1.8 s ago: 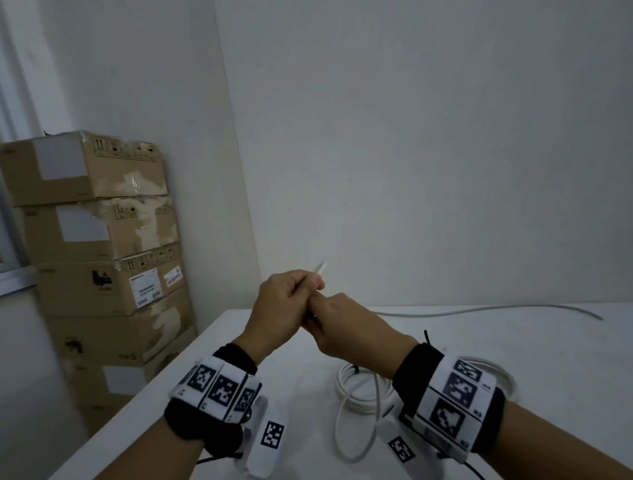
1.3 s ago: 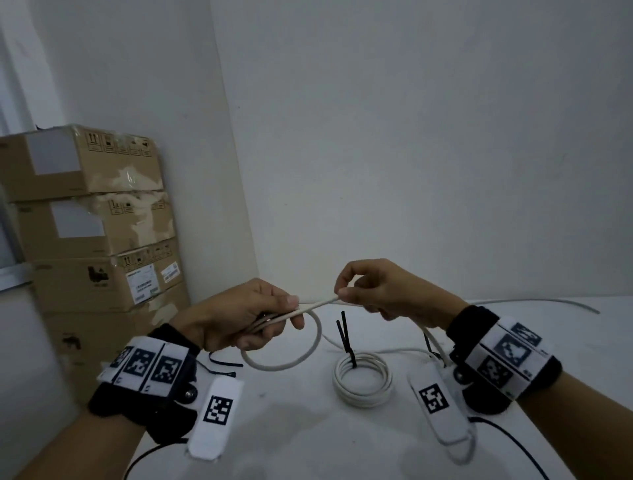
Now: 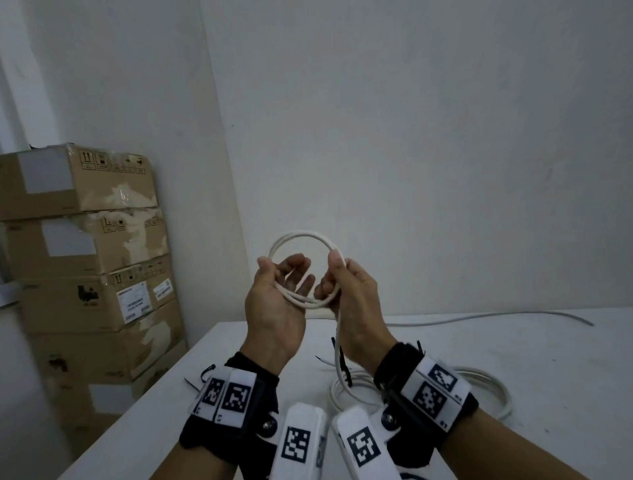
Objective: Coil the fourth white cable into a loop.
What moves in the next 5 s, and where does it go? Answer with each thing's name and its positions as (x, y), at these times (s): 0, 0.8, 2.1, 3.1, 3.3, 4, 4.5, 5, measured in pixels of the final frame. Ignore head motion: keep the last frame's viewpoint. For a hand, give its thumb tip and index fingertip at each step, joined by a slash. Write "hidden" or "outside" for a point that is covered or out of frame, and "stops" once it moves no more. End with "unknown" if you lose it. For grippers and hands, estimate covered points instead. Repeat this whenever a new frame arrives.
white cable: (306, 272) (326, 284) (341, 304) (298, 298) (275, 313) (304, 366) (309, 369) (314, 360)
left hand: (263, 254)/(297, 259) (297, 288)/(315, 291) (329, 312)/(343, 305) (262, 288)/(275, 284) (240, 298)/(256, 292) (279, 330)/(303, 335) (293, 323)/(292, 335) (299, 316)/(300, 329)
right hand: (333, 251)/(330, 278) (365, 236)/(351, 270) (353, 268)/(347, 276) (343, 332)/(332, 325) (371, 310)/(362, 304) (303, 319)/(322, 330) (313, 305)/(307, 330) (321, 295)/(314, 320)

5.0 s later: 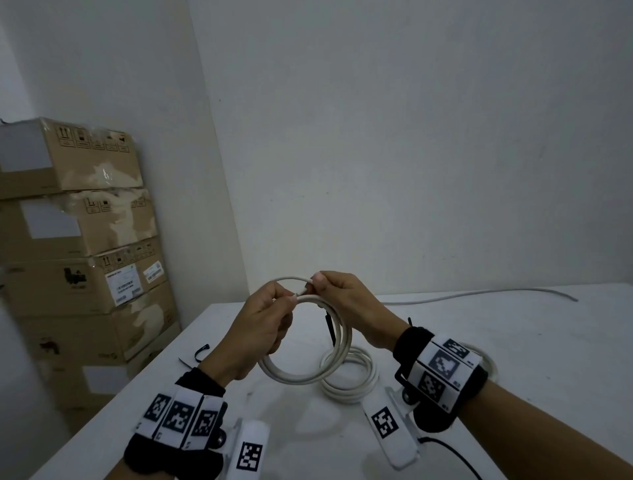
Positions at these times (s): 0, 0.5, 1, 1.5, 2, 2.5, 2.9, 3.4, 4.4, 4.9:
white cable: (306, 336) (316, 336) (318, 327) (313, 331) (267, 273) (277, 288) (288, 303) (296, 304) (305, 308) (305, 310)
left hand: (291, 294)/(291, 306) (301, 299)/(305, 303) (302, 290)/(299, 290) (307, 285)/(303, 303) (233, 250)/(244, 263) (245, 266)/(253, 281) (259, 286)/(264, 298) (239, 283)/(266, 287) (245, 302)/(280, 314) (252, 295)/(282, 303)
right hand: (313, 272)/(305, 298) (307, 273)/(308, 308) (298, 287)/(309, 298) (306, 281)/(309, 290) (277, 366)/(290, 394) (317, 295)/(297, 311) (332, 283)/(304, 299) (327, 291)/(313, 306) (327, 275)/(334, 296) (330, 272)/(329, 296)

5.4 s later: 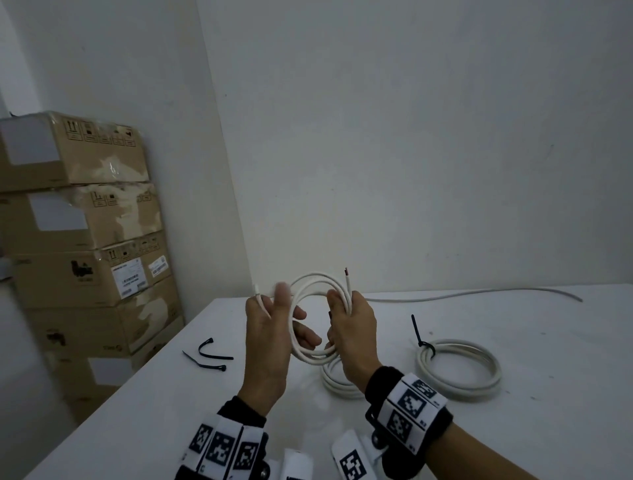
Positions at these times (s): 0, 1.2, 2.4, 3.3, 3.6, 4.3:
white cable: (315, 317) (307, 330) (307, 353) (334, 312) (322, 325) (326, 330)
left hand: (280, 284)/(287, 301) (253, 287)/(283, 314) (301, 314)/(308, 311) (271, 319)/(300, 335) (284, 322)/(306, 323) (293, 297)/(303, 307)
right hand: (332, 290)/(335, 309) (317, 284)/(327, 307) (316, 332)/(323, 341) (350, 299)/(365, 311) (337, 313)/(349, 323) (339, 322)/(343, 326)

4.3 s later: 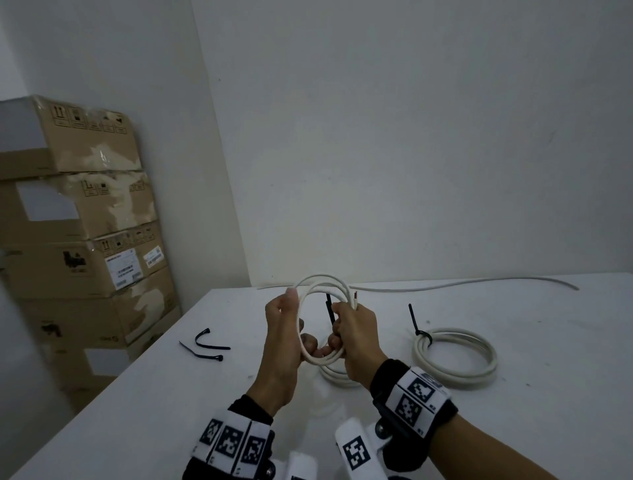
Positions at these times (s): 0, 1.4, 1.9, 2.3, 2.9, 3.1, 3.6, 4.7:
white cable: (323, 320) (281, 306) (296, 311) (295, 322) (295, 326) (303, 330) (318, 335) (319, 349)
left hand: (290, 287)/(300, 297) (250, 295)/(255, 313) (266, 310)/(266, 320) (273, 312)/(270, 323) (280, 308)/(270, 305) (282, 310)/(265, 301) (291, 306)/(280, 325) (308, 345)/(296, 342)
right hand: (336, 311)/(340, 316) (327, 313)/(316, 314) (333, 298)/(326, 309) (328, 298)/(316, 308) (318, 285)/(315, 310) (320, 288)/(327, 313) (315, 288)/(326, 308) (311, 296)/(328, 304)

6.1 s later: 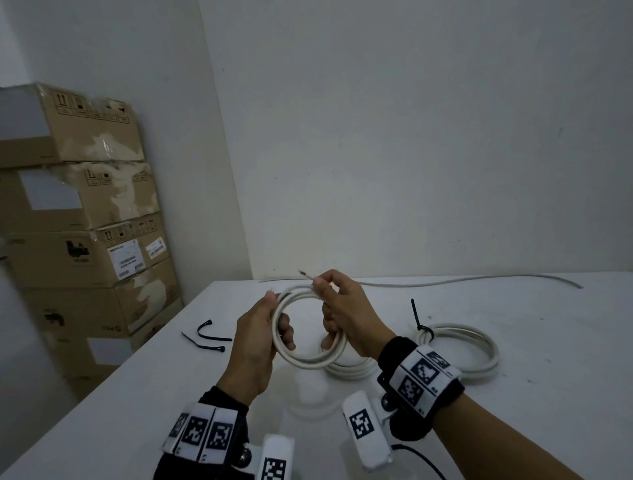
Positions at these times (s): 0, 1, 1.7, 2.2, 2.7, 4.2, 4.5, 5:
white cable: (309, 328) (289, 325) (298, 352) (300, 359) (308, 365) (306, 353) (323, 314) (332, 302)
left hand: (270, 291)/(297, 300) (241, 284)/(262, 295) (270, 295)/(291, 303) (276, 305)/(289, 325) (298, 314)/(303, 338) (273, 326)/(301, 331) (245, 307)/(275, 318) (261, 307)/(271, 344)
right hand: (314, 278)/(318, 292) (320, 294)/(315, 316) (291, 295)/(292, 318) (300, 327)/(285, 322) (308, 330)/(304, 336) (311, 304)/(309, 313) (340, 280)/(337, 281) (365, 272)/(357, 269)

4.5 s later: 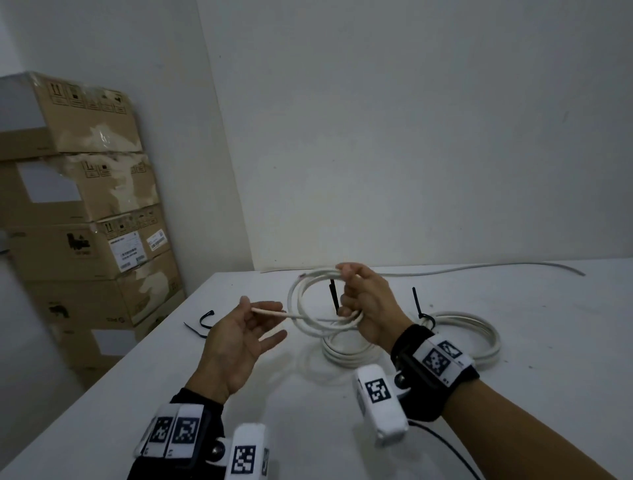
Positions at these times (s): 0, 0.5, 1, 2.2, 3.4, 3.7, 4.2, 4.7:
white cable: (324, 303) (333, 291) (312, 320) (295, 365) (264, 354) (254, 358) (228, 359) (199, 362)
left hand: (246, 297)/(276, 307) (262, 296)/(273, 332) (271, 285)/(305, 301) (300, 309)/(306, 290) (250, 302)/(254, 327) (248, 311)/(244, 340) (214, 312)/(221, 342) (187, 315)/(192, 344)
right hand: (341, 269)/(338, 270) (366, 261)/(358, 258) (327, 279)/(315, 281) (300, 322)/(297, 314) (256, 318)/(265, 314) (246, 326)/(256, 334) (223, 327)/(222, 323) (201, 329)/(200, 325)

